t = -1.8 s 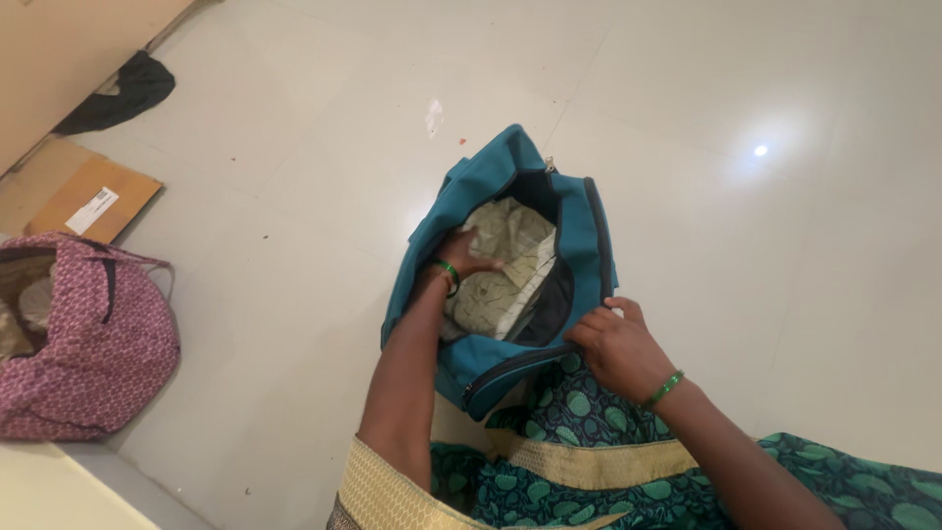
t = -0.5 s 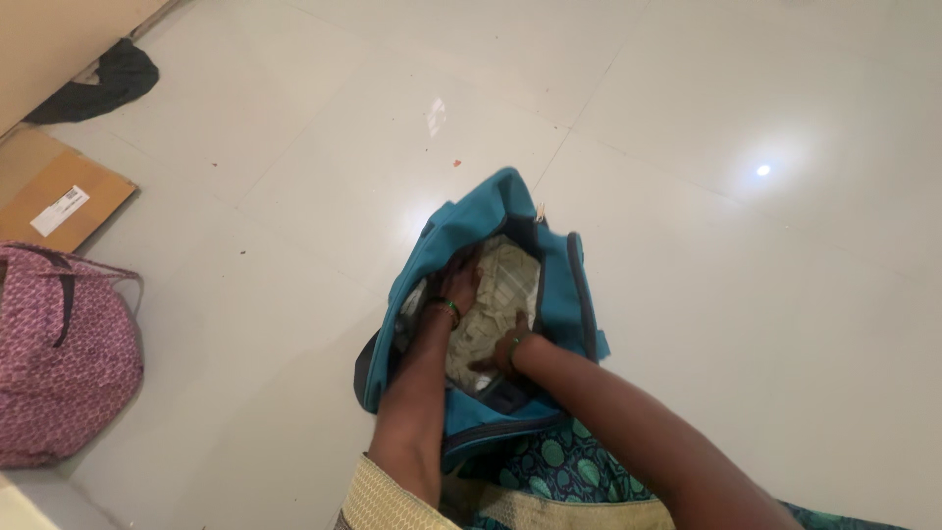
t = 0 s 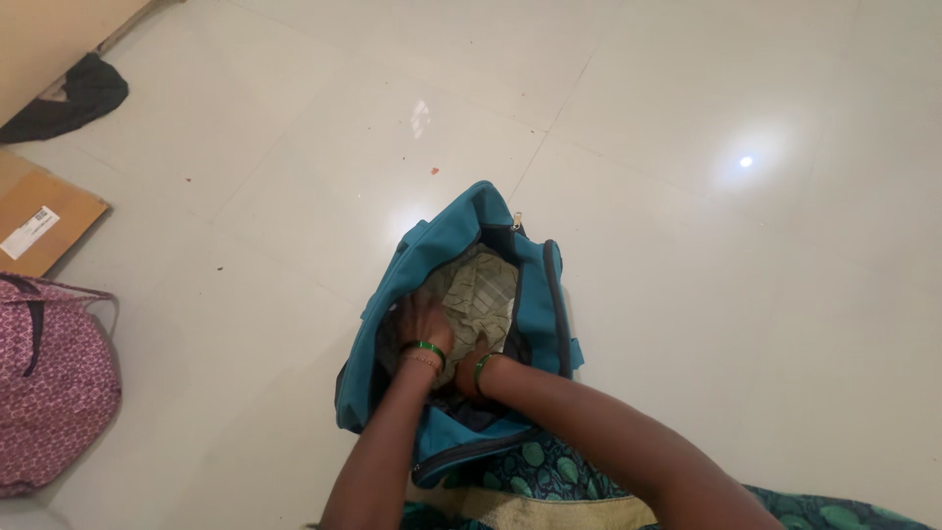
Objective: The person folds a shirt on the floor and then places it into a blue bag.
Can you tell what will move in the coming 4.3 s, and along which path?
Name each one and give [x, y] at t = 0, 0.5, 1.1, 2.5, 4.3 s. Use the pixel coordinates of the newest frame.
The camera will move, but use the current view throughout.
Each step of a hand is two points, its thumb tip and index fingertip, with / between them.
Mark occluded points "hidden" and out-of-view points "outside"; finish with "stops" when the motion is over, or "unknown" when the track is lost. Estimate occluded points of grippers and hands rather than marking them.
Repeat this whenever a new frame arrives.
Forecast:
teal duffel bag: [456, 327] [435, 317] [419, 303] [408, 289] [408, 289]
folded beige patterned shirt: [471, 306] [455, 301] [450, 321] stops
left hand: [440, 310]/[441, 291] [413, 319]/[407, 292] [552, 322]/[546, 288] [650, 457]/[685, 409] [763, 417]/[737, 346]
right hand: [475, 398]/[449, 390] [464, 392]/[431, 387] [755, 484]/[729, 449] outside unknown

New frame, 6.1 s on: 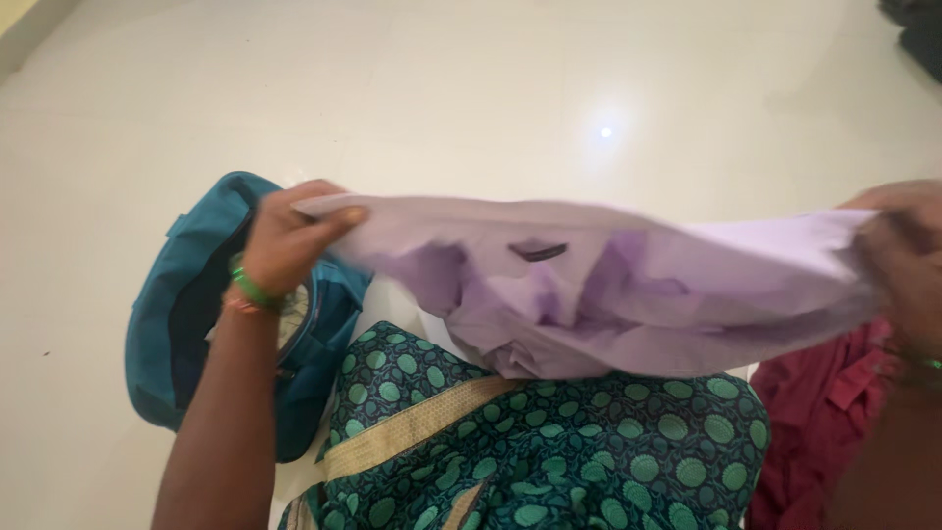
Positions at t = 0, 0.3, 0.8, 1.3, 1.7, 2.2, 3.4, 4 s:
lavender shirt: [581, 287] [509, 313] [521, 319] [527, 319] [514, 318] [529, 319] [538, 323] [526, 308]
left hand: [357, 214]/[358, 214] [390, 261]/[389, 280] [396, 271]/[394, 269] [384, 292]/[387, 285] [375, 302]/[371, 294] [382, 339]/[380, 321] [441, 284]/[439, 258] [521, 336]/[512, 300]
right hand: [900, 143]/[870, 132] [645, 274]/[636, 268] [652, 284]/[644, 284] [658, 298]/[646, 290] [645, 303]/[633, 290] [634, 298]/[629, 275] [630, 305]/[633, 285] [541, 335]/[548, 316]

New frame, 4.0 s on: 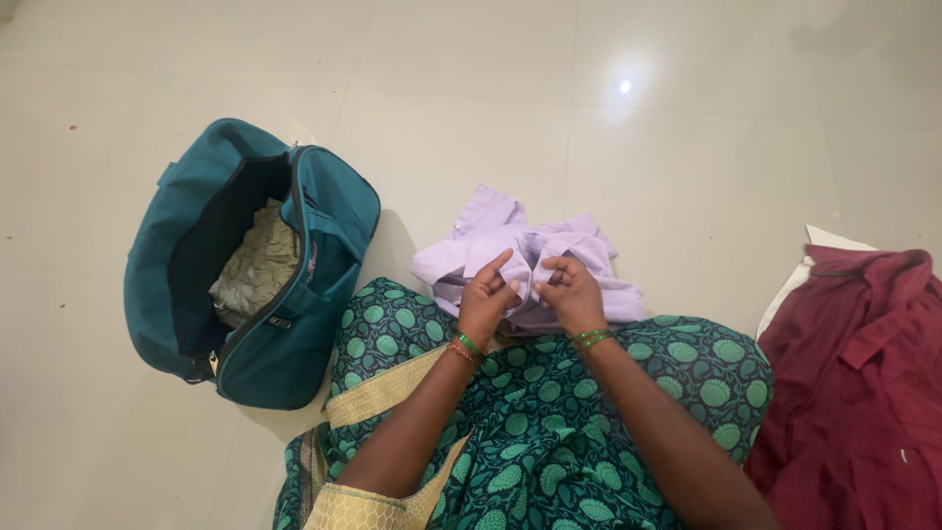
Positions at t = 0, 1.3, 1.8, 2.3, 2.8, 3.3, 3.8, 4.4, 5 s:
lavender shirt: [523, 258] [525, 259] [522, 260] [533, 257] [528, 258] [527, 266] [519, 263] [527, 266] [586, 227]
left hand: [517, 285]/[509, 249] [519, 293]/[507, 252] [512, 311]/[479, 249] [512, 321]/[503, 291] [514, 315]/[501, 279] [508, 328]/[506, 305] [508, 303]/[514, 295] [481, 258]/[480, 259] [496, 105]/[480, 109]
right hand: [538, 286]/[545, 267] [533, 292]/[540, 274] [533, 308]/[510, 295] [537, 309]/[535, 302] [546, 309]/[552, 287] [555, 316]/[571, 289] [572, 293]/[583, 269] [577, 264]/[584, 250] [725, 141]/[728, 116]

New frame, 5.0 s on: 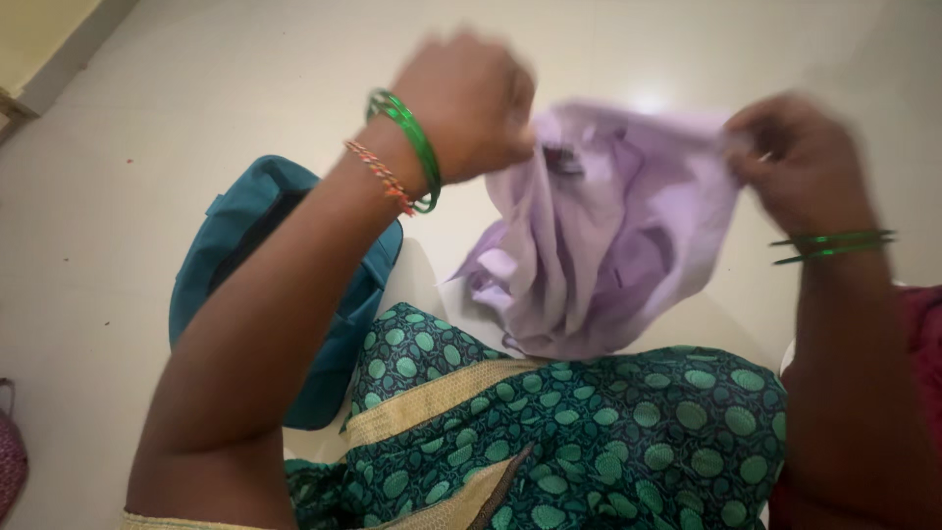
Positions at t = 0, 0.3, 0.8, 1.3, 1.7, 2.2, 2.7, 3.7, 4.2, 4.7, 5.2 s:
lavender shirt: [596, 236] [556, 281] [552, 271] [550, 274] [550, 281] [556, 276] [553, 269] stops
left hand: [511, 123]/[497, 127] [517, 271]/[510, 274] [556, 328]/[549, 319] [553, 336]/[551, 328] [552, 348]/[548, 346] [549, 345]/[547, 336] [528, 325]/[530, 307] [533, 320]/[531, 314] [535, 326]/[532, 321] [541, 324]/[534, 316] [537, 316]/[526, 315]
right hand: [731, 155]/[733, 131] [610, 278]/[612, 271] [580, 301]/[585, 291] [565, 331]/[568, 313] [565, 342]/[564, 323] [565, 337]/[568, 327] [538, 327]/[546, 317] [545, 328]/[548, 320] [546, 333]/[549, 325] [544, 328]/[545, 322] [538, 326]/[546, 320]

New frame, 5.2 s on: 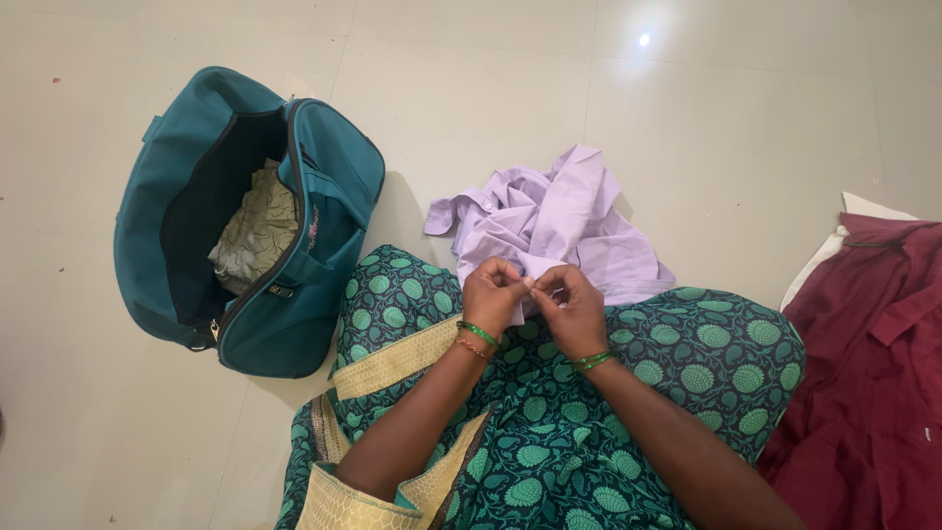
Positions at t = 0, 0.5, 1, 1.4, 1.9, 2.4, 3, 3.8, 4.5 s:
lavender shirt: [551, 228] [550, 227] [547, 231] [549, 229] [553, 229] [552, 222] [550, 229] [538, 238] [542, 156]
left hand: [532, 280]/[519, 280] [534, 281]/[524, 277] [538, 285]/[524, 265] [528, 282]/[519, 261] [532, 280]/[524, 266] [531, 280]/[517, 263] [529, 274]/[515, 267] [516, 183]/[516, 170] outside
right hand: [533, 292]/[543, 286] [540, 285]/[547, 280] [534, 291]/[539, 283] [533, 290]/[534, 281] [539, 288]/[544, 283] [537, 282]/[546, 283] [543, 279]/[541, 275] [588, 255]/[584, 243] [503, 149]/[572, 103]

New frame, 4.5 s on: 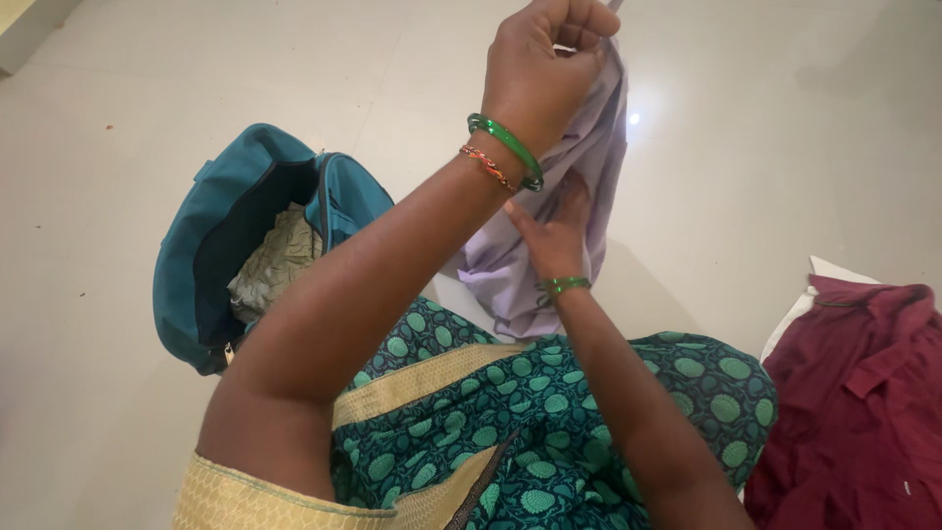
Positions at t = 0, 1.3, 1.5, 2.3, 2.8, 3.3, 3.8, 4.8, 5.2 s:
lavender shirt: [545, 213] [555, 287] [544, 287] [540, 294] [544, 286] [545, 285] [549, 282] [556, 290] [552, 289]
left hand: [592, 55]/[602, 29] [484, 159]/[496, 160] [472, 196]/[483, 196] [469, 280]/[466, 277] [495, 313]/[493, 308] [502, 326]/[502, 317] [510, 324]/[506, 319] stops
right hand: [511, 206]/[571, 172] [547, 384]/[540, 370] [521, 300]/[533, 280] [503, 308]/[496, 305] [520, 312]/[512, 311] [520, 323]/[518, 319] [522, 321]/[522, 320] [518, 330]/[517, 328] [518, 332]/[516, 331]

